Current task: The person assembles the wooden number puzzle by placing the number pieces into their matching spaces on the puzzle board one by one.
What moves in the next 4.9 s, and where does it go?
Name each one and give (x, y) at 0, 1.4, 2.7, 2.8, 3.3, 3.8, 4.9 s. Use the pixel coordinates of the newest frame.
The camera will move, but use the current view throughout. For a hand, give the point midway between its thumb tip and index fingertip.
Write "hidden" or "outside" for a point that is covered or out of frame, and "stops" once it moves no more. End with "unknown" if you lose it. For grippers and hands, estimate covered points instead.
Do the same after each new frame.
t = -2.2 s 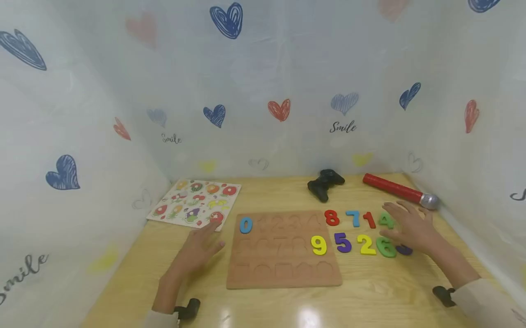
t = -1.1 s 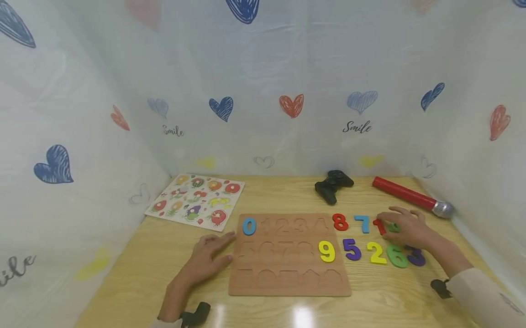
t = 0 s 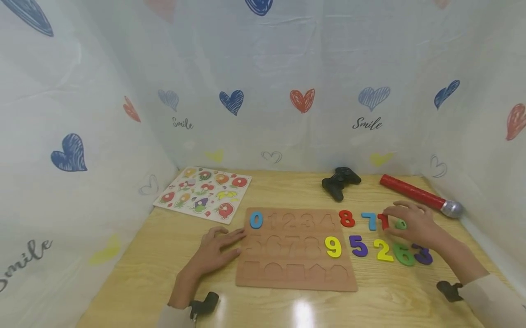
red wooden number 1: (384, 220) (349, 216) (318, 218) (316, 217) (307, 216) (297, 217) (280, 218)
right hand: (384, 226) (348, 221) (317, 221) (315, 221) (305, 220) (295, 221) (278, 223)

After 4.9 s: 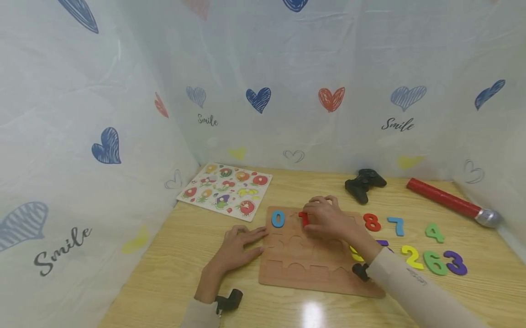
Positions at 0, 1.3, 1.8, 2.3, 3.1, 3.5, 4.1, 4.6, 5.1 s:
right hand: (302, 223) (293, 226) (294, 225) (309, 228) (339, 234) (351, 239) (368, 245) (379, 249) (391, 254)

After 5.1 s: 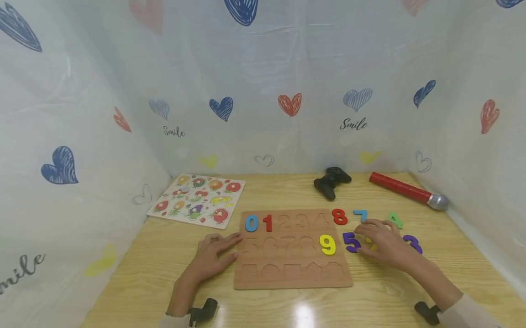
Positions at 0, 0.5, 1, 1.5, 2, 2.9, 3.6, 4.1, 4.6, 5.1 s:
yellow wooden number 2: (368, 241) (368, 241) (368, 241) (376, 245) (371, 241) (356, 232) (345, 229) (338, 226) (329, 224) (320, 222)
right hand: (356, 245) (363, 246) (369, 249) (370, 250) (366, 246) (352, 237) (342, 233) (335, 232) (325, 230) (317, 228)

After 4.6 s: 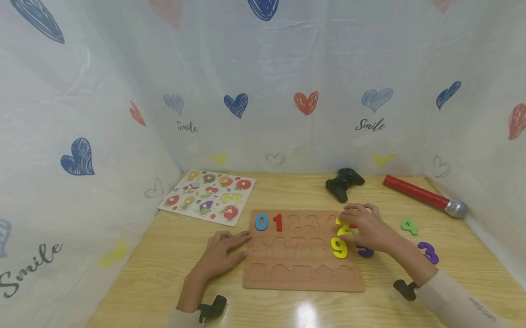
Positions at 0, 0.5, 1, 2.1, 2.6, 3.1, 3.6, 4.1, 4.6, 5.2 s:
yellow wooden number 2: (344, 227) (334, 225) (326, 223) (310, 222) (304, 222) (299, 222) (295, 222) stops
right hand: (338, 232) (329, 230) (320, 227) (304, 227) (299, 227) (293, 227) (290, 227) (289, 228) (292, 228) (310, 231)

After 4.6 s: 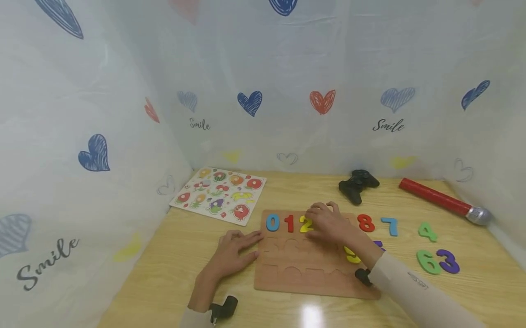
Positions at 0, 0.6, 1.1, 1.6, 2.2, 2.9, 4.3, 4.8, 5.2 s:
right hand: (304, 230) (323, 234) (343, 239) (360, 243) (377, 250) (398, 256) (435, 265) (440, 266) (443, 267)

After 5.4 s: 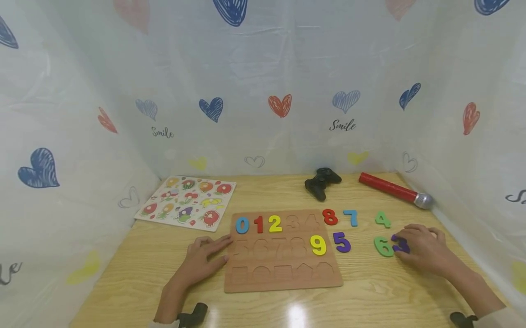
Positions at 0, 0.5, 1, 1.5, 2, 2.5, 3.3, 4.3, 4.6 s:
purple wooden number 3: (400, 243) (390, 239) (375, 234) (364, 231) (356, 229) (347, 226) (333, 224) (316, 222) (309, 221)
right hand: (396, 249) (386, 243) (372, 238) (362, 235) (354, 234) (344, 231) (333, 228) (314, 228) (308, 226)

